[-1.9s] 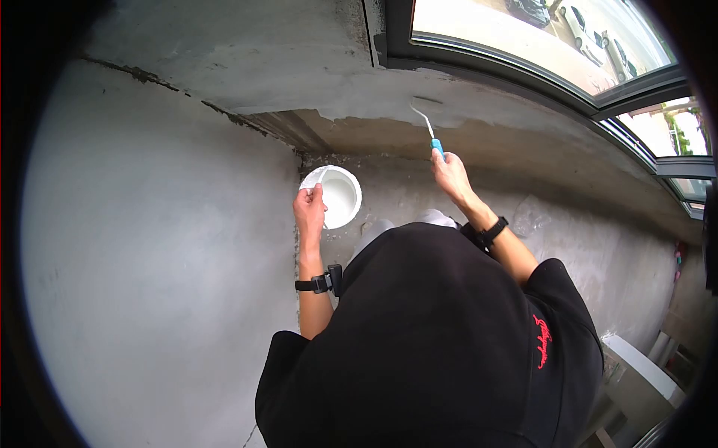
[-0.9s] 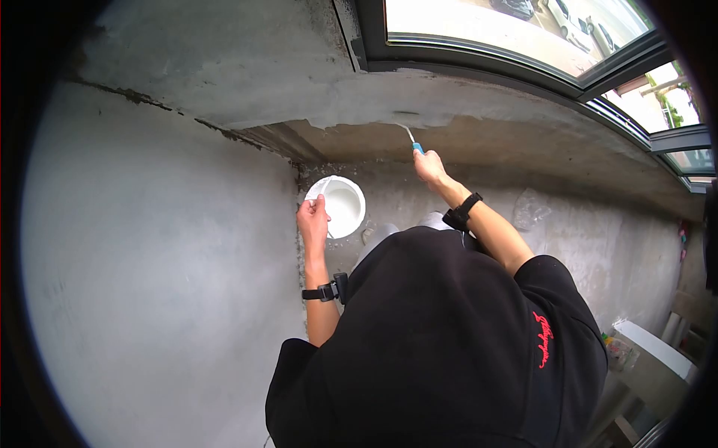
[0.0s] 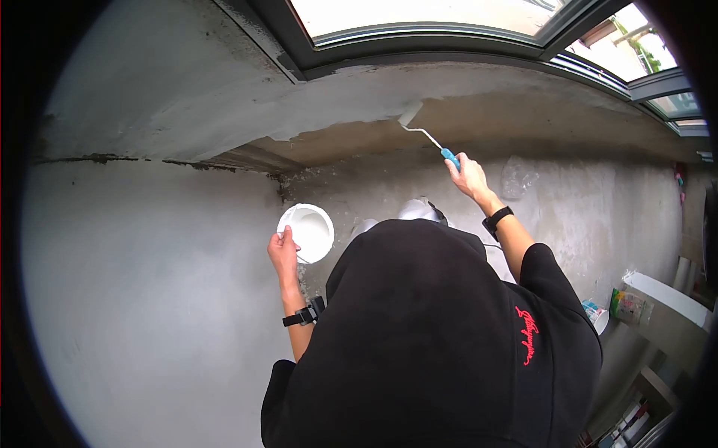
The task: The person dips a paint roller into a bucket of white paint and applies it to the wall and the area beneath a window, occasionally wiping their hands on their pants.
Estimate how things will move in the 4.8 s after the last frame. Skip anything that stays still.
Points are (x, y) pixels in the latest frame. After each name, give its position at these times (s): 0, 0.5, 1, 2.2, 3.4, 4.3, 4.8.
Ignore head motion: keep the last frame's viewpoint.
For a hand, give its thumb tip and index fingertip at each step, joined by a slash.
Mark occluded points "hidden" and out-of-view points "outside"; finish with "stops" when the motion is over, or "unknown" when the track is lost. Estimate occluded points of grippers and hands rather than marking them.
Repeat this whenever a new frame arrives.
white paint bucket: (306, 233) (312, 218) (308, 227) (325, 217) (435, 163) (523, 179) (575, 193)
small paint roller with blue handle: (432, 139) (454, 132) (412, 140) (479, 129) (464, 175) (541, 203) (590, 215)
left hand: (287, 226)/(292, 235) (292, 215)/(295, 225) (285, 221)/(291, 230) (301, 211)/(306, 222) (434, 152)/(433, 159) (524, 164)/(522, 170) (580, 182)/(575, 187)
right hand: (448, 162)/(458, 162) (465, 155)/(474, 152) (416, 159)/(427, 163) (476, 151)/(478, 159) (484, 182)/(487, 180) (546, 214)/(552, 216) (594, 227)/(596, 228)

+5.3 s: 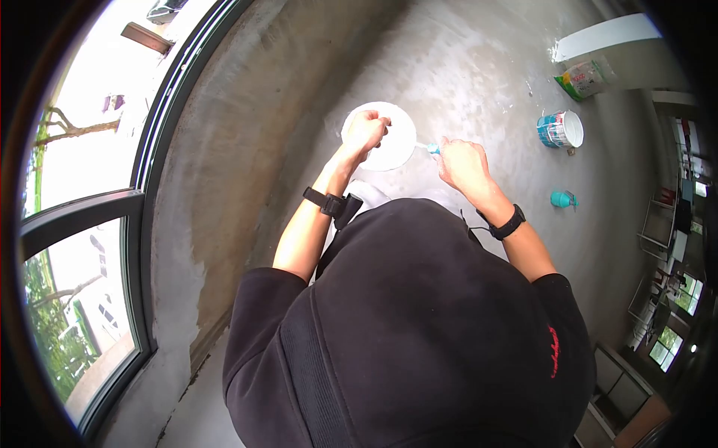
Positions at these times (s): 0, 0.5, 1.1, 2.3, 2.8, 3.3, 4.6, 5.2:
white paint bucket: (379, 136) (343, 134) (351, 133) (357, 142) (336, 193) (337, 272) (384, 278) (380, 274)
small paint roller with blue handle: (422, 146) (387, 125) (384, 115) (395, 88) (369, 102) (278, 181) (227, 232) (251, 181)
left hand: (388, 121)/(388, 128) (342, 117)/(346, 121) (342, 120)/(346, 125) (333, 143)/(339, 142) (312, 203)/(318, 200) (328, 276)/(331, 270) (385, 285)/(387, 281) (377, 283)/(382, 278)
right hand: (445, 155)/(447, 149) (406, 126)/(412, 116) (403, 109)/(404, 99) (425, 80)/(421, 70) (404, 95)/(402, 84) (316, 148)/(312, 132) (248, 223)/(246, 205) (280, 176)/(286, 156)

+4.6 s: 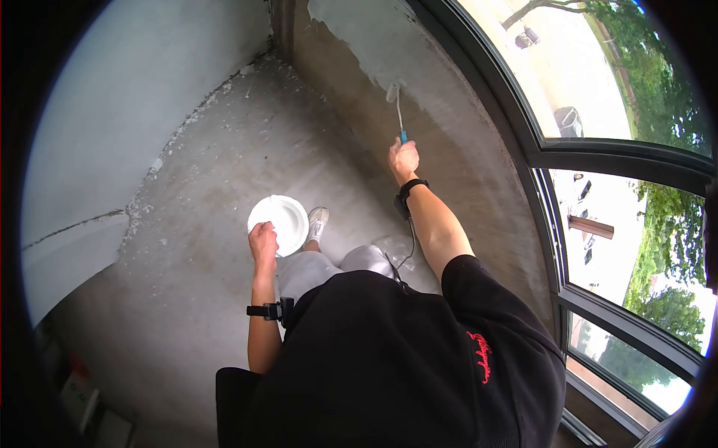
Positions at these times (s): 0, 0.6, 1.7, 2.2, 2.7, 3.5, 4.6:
white paint bucket: (278, 225) (291, 223) (373, 282) (357, 283) (333, 256) (276, 228) (319, 234)
small paint roller with blue handle: (401, 121) (426, 162) (504, 346) (495, 328) (484, 301) (424, 142) (469, 222)
left hand: (270, 224)/(272, 227) (282, 216)/(285, 222) (360, 263)/(361, 269) (345, 263)/(346, 268) (319, 237)/(319, 241) (261, 217)/(264, 222) (300, 220)/(301, 224)
right hand: (396, 139)/(405, 146) (418, 182)/(423, 193) (492, 352)/(483, 355) (483, 337)/(472, 337) (473, 316)/(466, 320) (426, 163)/(429, 173) (465, 239)/(469, 248)

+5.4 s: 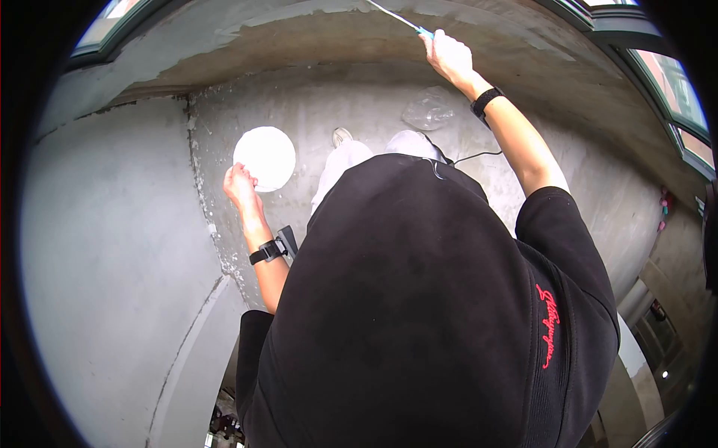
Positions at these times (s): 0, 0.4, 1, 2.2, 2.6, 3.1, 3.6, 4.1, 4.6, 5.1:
white paint bucket: (265, 159) (267, 156) (266, 159) (282, 153) (292, 152) (318, 175) (364, 205) (372, 205) (360, 184) (363, 174)
small paint roller with blue handle: (403, 19) (407, 21) (411, 24) (506, 77) (559, 114) (615, 193) (565, 242) (459, 238) (414, 190) (410, 174)
left hand: (239, 163)/(243, 164) (240, 161)/(245, 162) (240, 161)/(245, 164) (253, 148)/(258, 152) (260, 144)/(266, 147) (281, 157)/(287, 164) (337, 183)/(340, 191) (350, 179)/(350, 189) (339, 156)/(341, 168) (335, 151)/(336, 163)
right hand: (421, 38)/(439, 44) (425, 42)/(443, 48) (429, 44)/(448, 49) (508, 97)/(522, 105) (559, 149)/(565, 160) (601, 217)/(597, 223) (561, 281)/(557, 271) (491, 258)/(485, 269) (494, 194)/(453, 206) (478, 322)/(491, 295)

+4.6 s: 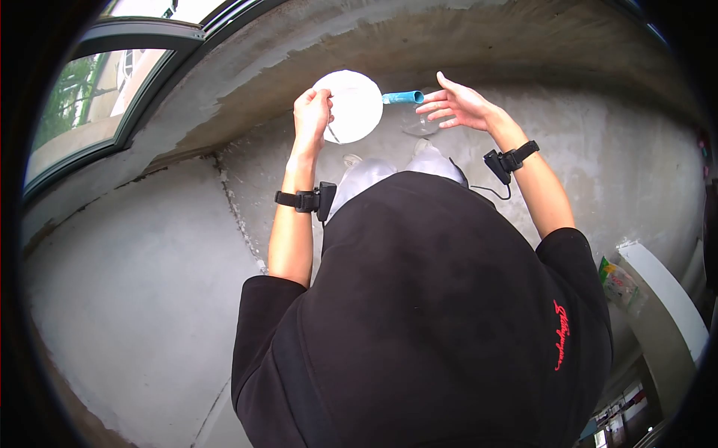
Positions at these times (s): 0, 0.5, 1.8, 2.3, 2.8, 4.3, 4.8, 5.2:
right hand: (438, 76)/(422, 106) (481, 171)/(484, 151) (461, 145)/(463, 148) (452, 173)/(455, 148) (453, 172)/(445, 157) (461, 153)/(459, 137) (457, 151)/(459, 138) (463, 140)/(469, 130)

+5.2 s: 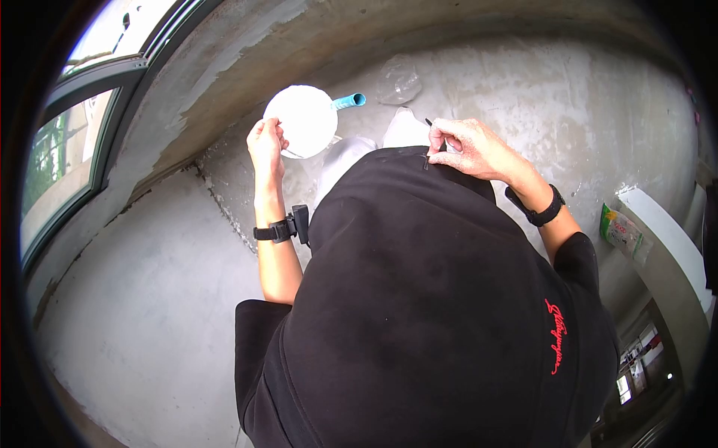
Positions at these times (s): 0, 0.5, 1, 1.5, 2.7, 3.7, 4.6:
white paint bucket: (299, 121) (300, 121) (300, 122) (301, 123) (300, 124) (283, 139) (286, 137)
small paint roller with blue handle: (334, 105) (335, 105) (334, 104) (335, 106) (333, 107) (316, 119) (306, 109)
right hand: (436, 159)/(442, 147) (446, 143)/(457, 132) (451, 130)/(465, 125) (464, 126)/(478, 122) (437, 117)/(436, 102) (445, 123)/(450, 124) (462, 109)/(465, 105)

